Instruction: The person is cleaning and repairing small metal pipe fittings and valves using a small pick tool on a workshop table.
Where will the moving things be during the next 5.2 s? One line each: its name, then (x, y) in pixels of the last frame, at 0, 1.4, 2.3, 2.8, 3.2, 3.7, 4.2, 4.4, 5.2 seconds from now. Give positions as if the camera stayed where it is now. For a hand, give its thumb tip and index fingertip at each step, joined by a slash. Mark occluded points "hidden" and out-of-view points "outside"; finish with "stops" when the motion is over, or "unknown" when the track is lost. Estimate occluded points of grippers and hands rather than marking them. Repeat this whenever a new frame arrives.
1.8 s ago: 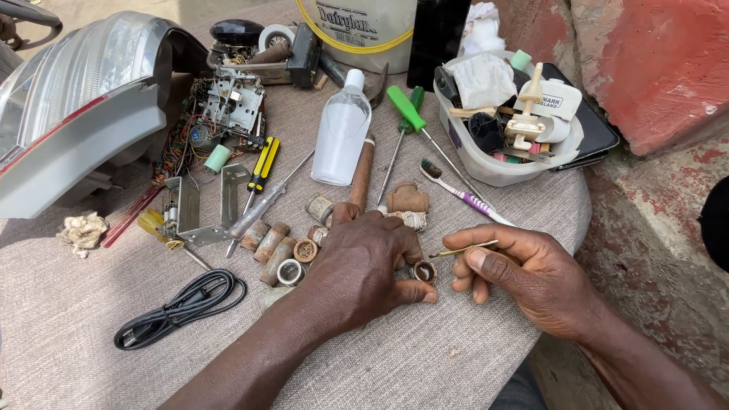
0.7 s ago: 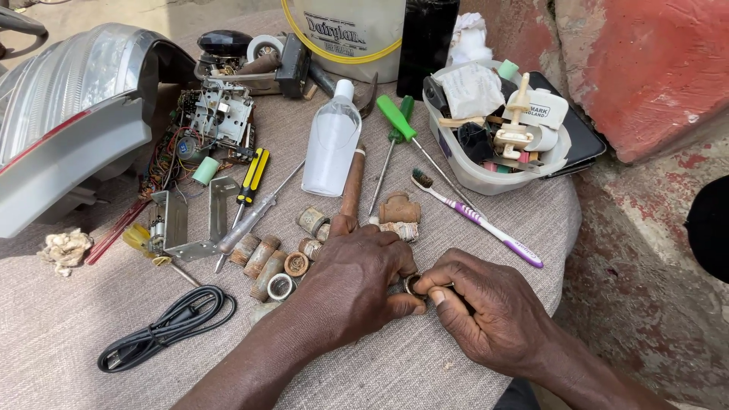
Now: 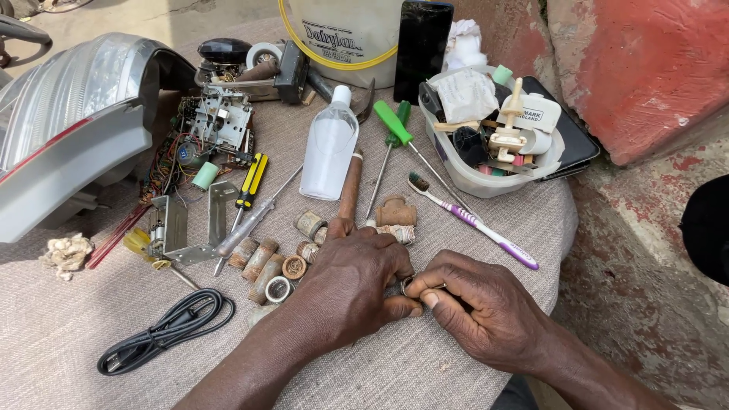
thin brass pick tool: (434, 288) (433, 284) (429, 278) (429, 286) (429, 296) (418, 301) (417, 304) (417, 306) (416, 311)
purple and white toothbrush: (473, 220) (467, 235) (480, 286) stops
corroded brass valve fitting: (402, 288) (369, 231) (390, 268) (397, 286) (396, 303) (402, 306) stops
left hand: (419, 313)/(404, 282) (387, 256)/(387, 220) (396, 294)/(412, 257) (397, 316)/(396, 289) (399, 334)/(398, 301) (399, 332)/(396, 307) (400, 326)/(394, 304) (401, 336)/(391, 305) (401, 337)/(378, 315)
right hand: (428, 293)/(409, 293) (494, 247)/(473, 221) (433, 285)/(431, 273) (448, 293)/(429, 285) (441, 303)/(416, 296) (426, 307)/(414, 299) (424, 310)/(415, 301) (425, 307)/(414, 296) (423, 308)/(412, 302)

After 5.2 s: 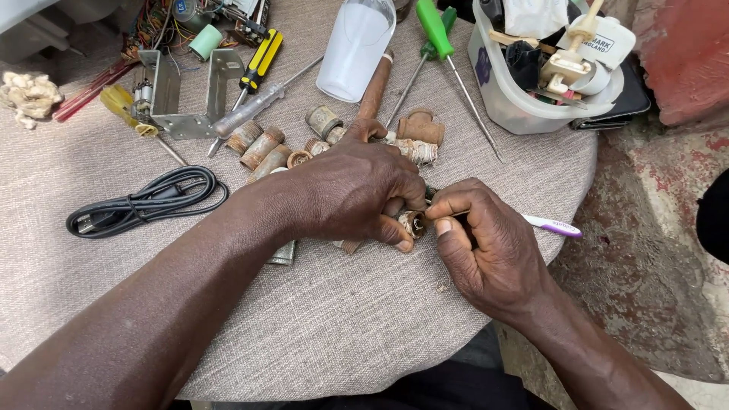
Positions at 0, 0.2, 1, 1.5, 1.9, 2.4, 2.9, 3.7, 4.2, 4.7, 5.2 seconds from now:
thin brass pick tool: (447, 215) (443, 217) (452, 200) (443, 210) (446, 211) (439, 219) hidden hidden hidden (444, 209) (434, 218)
left hand: (407, 252)/(389, 225) (408, 253)/(399, 228) (401, 254)/(407, 230) (404, 256)/(398, 226) (406, 254)/(404, 226) (402, 253)/(408, 228) (401, 252)/(409, 226) (400, 250)/(407, 223) (401, 250)/(408, 223) (391, 240)/(429, 222) (391, 243)/(402, 221)
right hand: (442, 223)/(430, 216) (441, 222)/(430, 216) (454, 209)/(443, 202) (446, 216)/(434, 208) (449, 219)/(436, 212) (441, 229)/(428, 223) (439, 234)/(427, 229) (432, 234)/(424, 226) (434, 237)/(422, 229) (447, 221)/(434, 212) (433, 231)/(424, 219)

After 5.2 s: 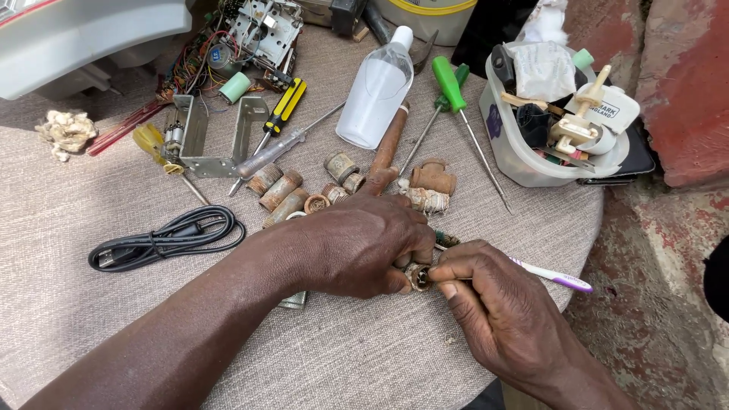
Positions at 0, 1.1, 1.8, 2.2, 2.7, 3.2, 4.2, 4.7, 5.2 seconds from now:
thin brass pick tool: (449, 280) hidden (448, 281) (452, 271) (463, 264) (429, 259) stops
corroded brass valve fitting: (418, 276) (420, 267) (419, 272) (419, 270) (420, 264) (404, 182) (405, 166) stops
pipe nipple wrapped in white thread tape: (428, 200) (428, 200) (428, 200) (428, 200) (428, 200) (428, 200) (481, 165) (452, 162) (448, 166)
left hand: (401, 291)/(413, 271) (411, 285)/(412, 270) (409, 297)/(414, 269) (406, 296)/(413, 263) (407, 279)/(418, 268) (401, 211)/(411, 181) (396, 187)/(411, 156) (410, 190)/(409, 149) (415, 196)/(415, 154)
right hand: (445, 287)/(436, 273) (438, 293)/(429, 273) (437, 292)/(428, 277) (438, 278)/(436, 280) (464, 271)/(454, 262) (431, 278)/(429, 270) (497, 162)/(486, 123) (469, 174)/(462, 134) (461, 187)/(458, 145)

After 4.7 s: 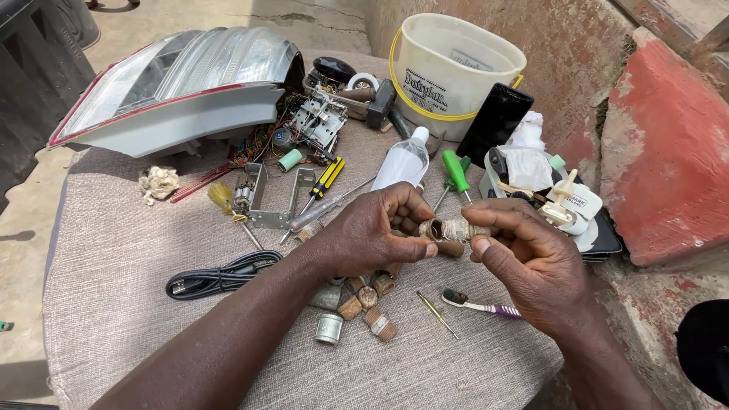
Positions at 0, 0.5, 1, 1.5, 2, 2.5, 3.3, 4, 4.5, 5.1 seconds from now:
corroded brass valve fitting: (429, 230) (429, 232) (428, 234) (426, 227) (431, 231) (448, 218) (404, 294) (393, 302) (396, 318) (389, 321)
pipe nipple wrapped in white thread tape: (465, 230) (461, 233) (455, 233) (454, 227) (459, 231) (480, 215) (437, 298) (414, 314) (418, 329) (411, 335)
left hand: (432, 249)/(430, 219) (434, 255)/(434, 223) (436, 254)/(434, 227) (432, 242)/(435, 221) (434, 240)/(440, 226) (444, 210)/(451, 226) (378, 273)/(422, 269) (369, 283)/(407, 303) (368, 286)/(416, 289) (361, 290)/(397, 335)
right hand: (477, 240)/(471, 211) (471, 249)/(469, 219) (463, 245)/(462, 214) (462, 256)/(459, 208) (465, 237)/(474, 229) (486, 226)/(480, 197) (443, 322)/(435, 276) (420, 328)/(390, 287) (432, 348)/(417, 295) (416, 367)/(410, 279)

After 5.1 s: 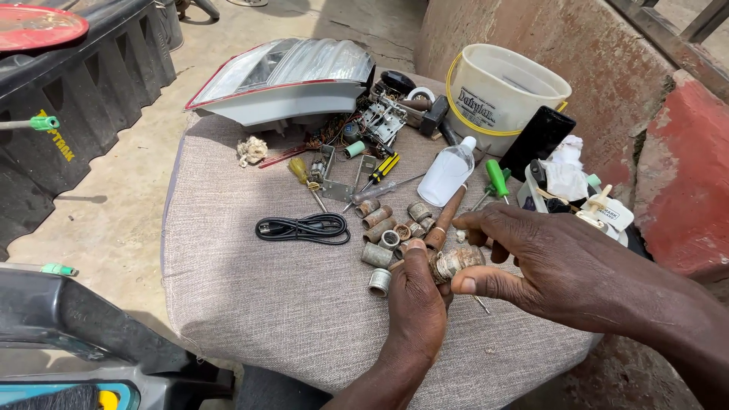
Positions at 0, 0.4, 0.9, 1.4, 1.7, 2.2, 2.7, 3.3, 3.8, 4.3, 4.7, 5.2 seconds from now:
corroded brass valve fitting: (434, 268) (431, 267) (438, 272) (446, 274) (448, 273) (449, 274) (451, 278) (457, 284) (456, 279) (455, 275) (464, 288) (458, 280)
pipe nipple wrapped in white thread tape: (459, 262) (455, 258) (461, 267) (461, 270) (465, 268) (474, 269) (476, 273) (469, 280) (482, 276) (483, 274) (476, 284) (482, 279)
left hand: (413, 241)/(440, 279) (411, 241)/(453, 265) (413, 242)/(442, 288) (421, 239)/(442, 288) (428, 243)/(445, 291) (427, 240)/(442, 289) (430, 244)/(447, 297) (439, 253)/(456, 290) (470, 263)/(466, 273) (447, 231)/(452, 280) (454, 249)/(454, 302) (445, 238)/(451, 302)
right hand: (460, 288)/(458, 231) (460, 289)/(457, 237) (460, 271)/(485, 270) (464, 258)/(508, 273) (475, 236)/(510, 278) (471, 281)/(488, 275) (471, 276)/(498, 268) (473, 253)/(511, 301) (478, 244)/(525, 295) (467, 296)/(494, 270) (481, 267)/(506, 296) (467, 302)/(477, 266)

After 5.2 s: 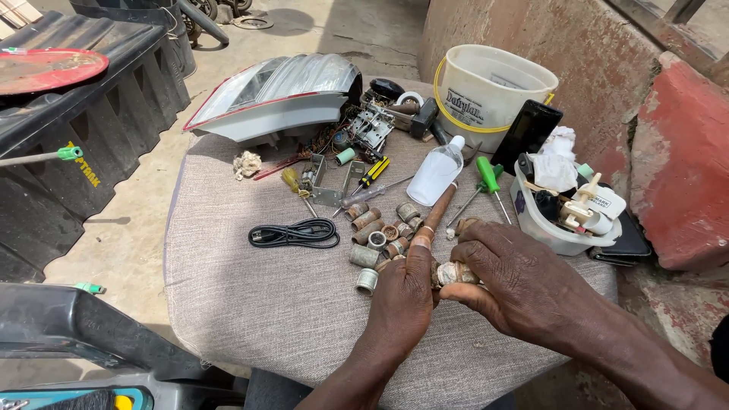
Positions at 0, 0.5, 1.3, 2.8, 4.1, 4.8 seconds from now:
pipe nipple wrapped in white thread tape: (457, 273) (464, 272) (463, 267) (455, 272) (464, 273) (473, 271)
left hand: (421, 236)/(429, 298) (426, 244)/(440, 303) (438, 242)/(442, 298) (417, 238)/(438, 296) (433, 239)/(450, 298) (432, 239)/(448, 300)
right hand: (443, 297)/(452, 261) (450, 265)/(476, 286) (454, 289)/(459, 272) (449, 290)/(444, 263) (480, 278)/(468, 283) (469, 294)/(473, 248)

